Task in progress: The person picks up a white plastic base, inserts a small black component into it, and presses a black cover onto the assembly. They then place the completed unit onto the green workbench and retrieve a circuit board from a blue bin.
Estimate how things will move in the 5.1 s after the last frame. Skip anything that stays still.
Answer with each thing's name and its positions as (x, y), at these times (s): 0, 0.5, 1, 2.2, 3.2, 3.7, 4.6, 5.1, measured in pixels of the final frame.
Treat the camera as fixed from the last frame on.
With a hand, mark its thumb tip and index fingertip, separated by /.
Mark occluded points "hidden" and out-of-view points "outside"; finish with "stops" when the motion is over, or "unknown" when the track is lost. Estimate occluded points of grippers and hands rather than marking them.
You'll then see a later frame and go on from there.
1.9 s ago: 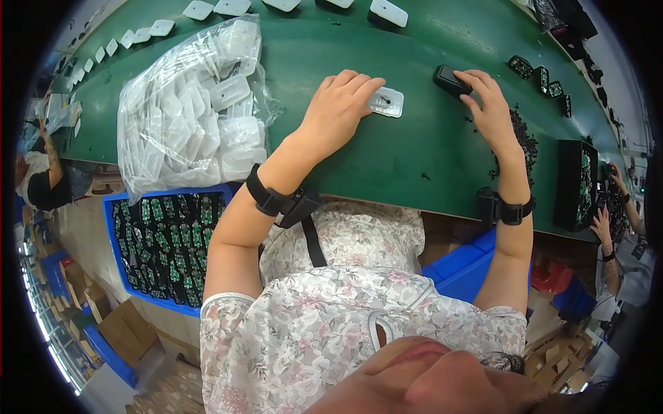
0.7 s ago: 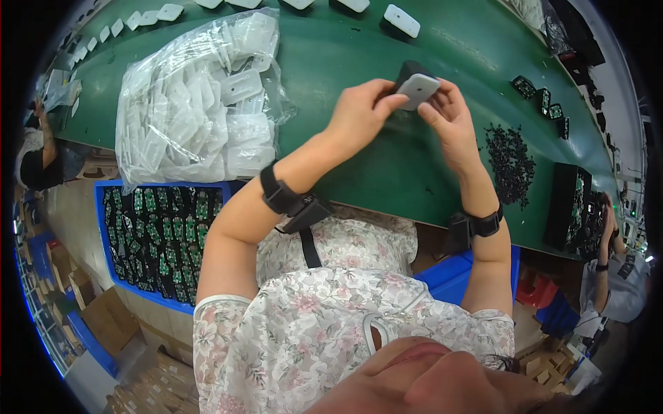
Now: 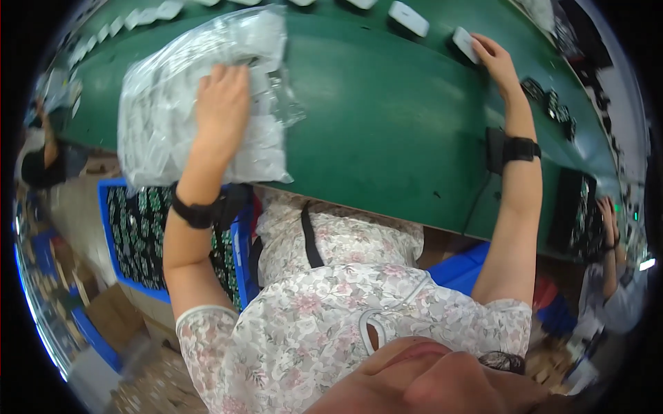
white plastic base: (466, 43) (450, 33) stops
black cover with circuit board: (458, 51) (443, 40) stops
white plastic base: hidden (349, 71) (422, 102) (424, 94) (380, 97) (400, 101) (417, 97) (426, 95)
black cover with circuit board: (532, 89) (532, 89) (532, 89) (532, 89) (523, 79) (472, 115) (399, 105) (421, 82)
small black component: hidden (476, 133) (427, 100) hidden (371, 91) (396, 101) hidden hidden
left hand: (236, 89)/(243, 69) (324, 76)/(341, 54) (414, 105)/(423, 96) (412, 106)/(409, 106) (371, 70)/(371, 66) (379, 110)/(397, 81) (364, 115)/(392, 93) (406, 102)/(401, 84)
right hand: (476, 41)/(474, 37) (479, 137)/(482, 129) (433, 103)/(435, 92) (423, 107)/(429, 109) (523, 86)/(523, 63) (469, 126)/(474, 93) (410, 119)/(405, 92) (429, 96)/(429, 69)

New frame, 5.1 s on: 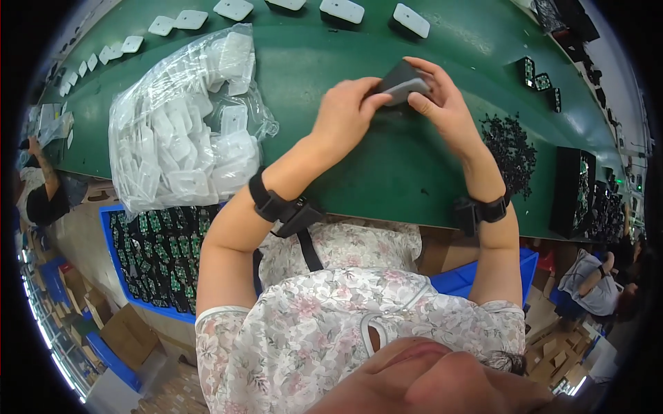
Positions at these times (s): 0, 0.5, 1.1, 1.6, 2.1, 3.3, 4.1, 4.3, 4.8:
white plastic base: (404, 91) (465, 48) (449, 34) stops
black cover with circuit board: (399, 78) (455, 47) (439, 40) stops
white plastic base: hidden hidden (231, 113) (372, 83) (406, 120) (405, 98) (399, 100) (405, 109) (363, 98)
small black component: (424, 190) (424, 190) (424, 190) (424, 190) (415, 118) (407, 100) (402, 101) (389, 97) (365, 90)
left hand: (387, 100)/(380, 81) (268, 113)/(264, 96) (229, 121)/(228, 96) (365, 83)/(364, 69) (399, 116)/(409, 105) (391, 107)/(394, 106) (391, 106)/(387, 108) (394, 111)/(391, 111) (346, 76)/(349, 77)
right hand: (409, 91)/(407, 63) (472, 42)/(466, 30) (495, 116)/(496, 105) (430, 176)/(435, 167) (424, 124)/(422, 116) (411, 107)/(420, 107) (416, 102)/(427, 99) (405, 114)/(416, 104) (496, 45)/(514, 41)

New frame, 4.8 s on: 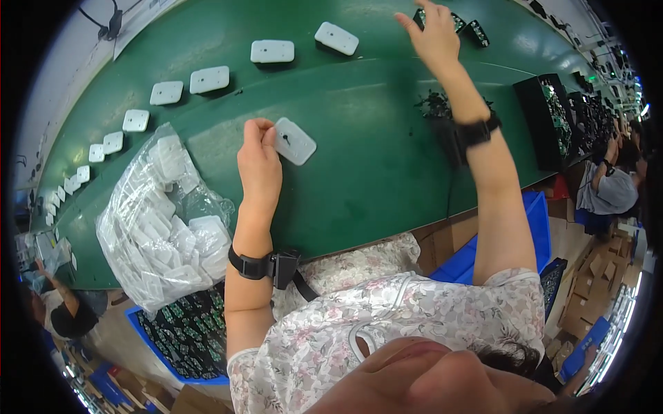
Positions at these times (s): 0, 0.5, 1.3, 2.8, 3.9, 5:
white plastic base: (293, 141) (297, 143) hidden (354, 59) (339, 40) (339, 40)
black cover with circuit board: (424, 20) (379, 98) (316, 146) (359, 42) (335, 50) (335, 50)
left hand: (269, 130)/(273, 128) (310, 155)/(286, 131) (286, 165)/(303, 134) (210, 165)/(204, 168) (190, 162)/(172, 167) (308, 136)/(309, 132)
right hand: (397, 21)/(413, 6) (379, 95)/(384, 71) (332, 149)/(319, 127) (354, 43)/(355, 26) (421, 86)/(422, 71) (321, 132)/(322, 125)

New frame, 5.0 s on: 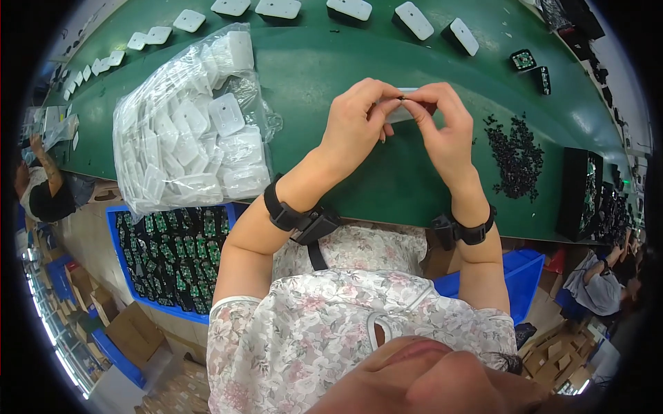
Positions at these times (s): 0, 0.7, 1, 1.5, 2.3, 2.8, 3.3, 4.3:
white plastic base: (402, 105) (410, 99) (407, 98) (404, 105) (355, 108) (372, 96) (465, 41) (465, 41)
black cover with circuit board: (522, 60) (522, 60) (522, 60) (522, 60) (516, 55) (439, 100) (399, 103) (392, 100)
small black component: (401, 98) (403, 103) (402, 104) (387, 102) (364, 99) (375, 98) hidden hidden
left hand: (394, 101)/(396, 98) (393, 109)/(396, 100) (399, 108)/(398, 106) (399, 109)/(396, 108) (366, 88)/(355, 71) (364, 115)/(370, 81) (344, 116)/(366, 83) (370, 118)/(374, 84)
right hand: (410, 103)/(414, 98) (412, 110)/(417, 107) (410, 104)/(411, 103) (410, 113)/(422, 99) (518, 65)/(517, 47) (449, 95)/(459, 93) (422, 116)/(414, 95) (402, 104)/(399, 74)

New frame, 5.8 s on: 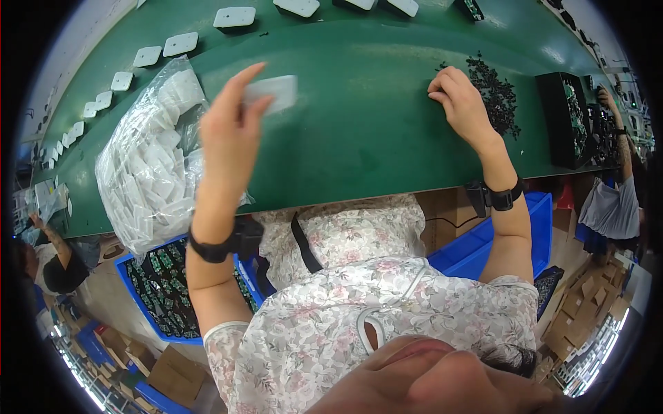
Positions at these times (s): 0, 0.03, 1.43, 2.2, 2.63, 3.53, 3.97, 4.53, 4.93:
white plastic base: (271, 94) (286, 91) (329, 79) (338, 71) (327, 73) (330, 64) (309, 98) (325, 96) (350, 122)
black cover with circuit board: (469, 9) (469, 9) (469, 9) (469, 9) (469, 9) (469, 9) (469, 9) outside (388, 99)
small black component: (428, 93) (428, 93) (344, 82) (338, 80) hidden hidden (298, 94) (311, 98) (348, 121)
left hand: (263, 96)/(262, 79) (277, 94)/(277, 77) (329, 85)/(337, 76) (333, 87)/(331, 79) (319, 90)/(318, 86) (284, 66)/(295, 59) (288, 76)/(289, 68) (309, 115)/(304, 74) (325, 135)/(339, 101)
right hand: (435, 93)/(435, 86) (434, 91)/(434, 85) (349, 78)/(348, 63) (349, 82)/(352, 79) (329, 81)/(329, 82) (305, 76)/(318, 63) (404, 23)/(410, 21) outside (400, 112)/(395, 86)

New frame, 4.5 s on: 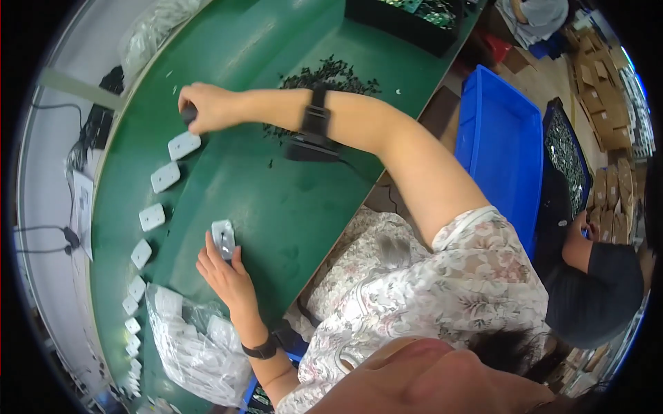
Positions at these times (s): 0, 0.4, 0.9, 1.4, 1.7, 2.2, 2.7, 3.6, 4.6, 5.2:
white plastic base: (223, 239) (251, 235) (244, 236) (236, 236) (232, 237) (251, 217) (252, 243) (234, 208) (210, 79) hidden
black cover with circuit board: (189, 112) (257, 193) (252, 234) (254, 246) (234, 225) (249, 202) (252, 226) (218, 194) (218, 90) hidden
small black component: (224, 240) (255, 229) hidden hidden hidden hidden hidden hidden hidden hidden
left hand: (235, 248)/(205, 234) (255, 247)/(236, 228) (243, 258)/(237, 235) (259, 257)/(240, 237) (230, 242)/(215, 233) (240, 229)/(249, 227) (243, 239)/(240, 234) (248, 223)/(246, 213) (277, 340)/(264, 349) (265, 369)/(255, 381)
right hand: (192, 131)/(185, 110) (273, 191)/(249, 184) (267, 225)/(240, 226) (267, 239)/(245, 240) (234, 236)/(221, 216) (236, 223)/(233, 201) (240, 240)/(234, 216) (238, 194)/(220, 173) (222, 63)/(218, 62) (306, 112)/(302, 99)

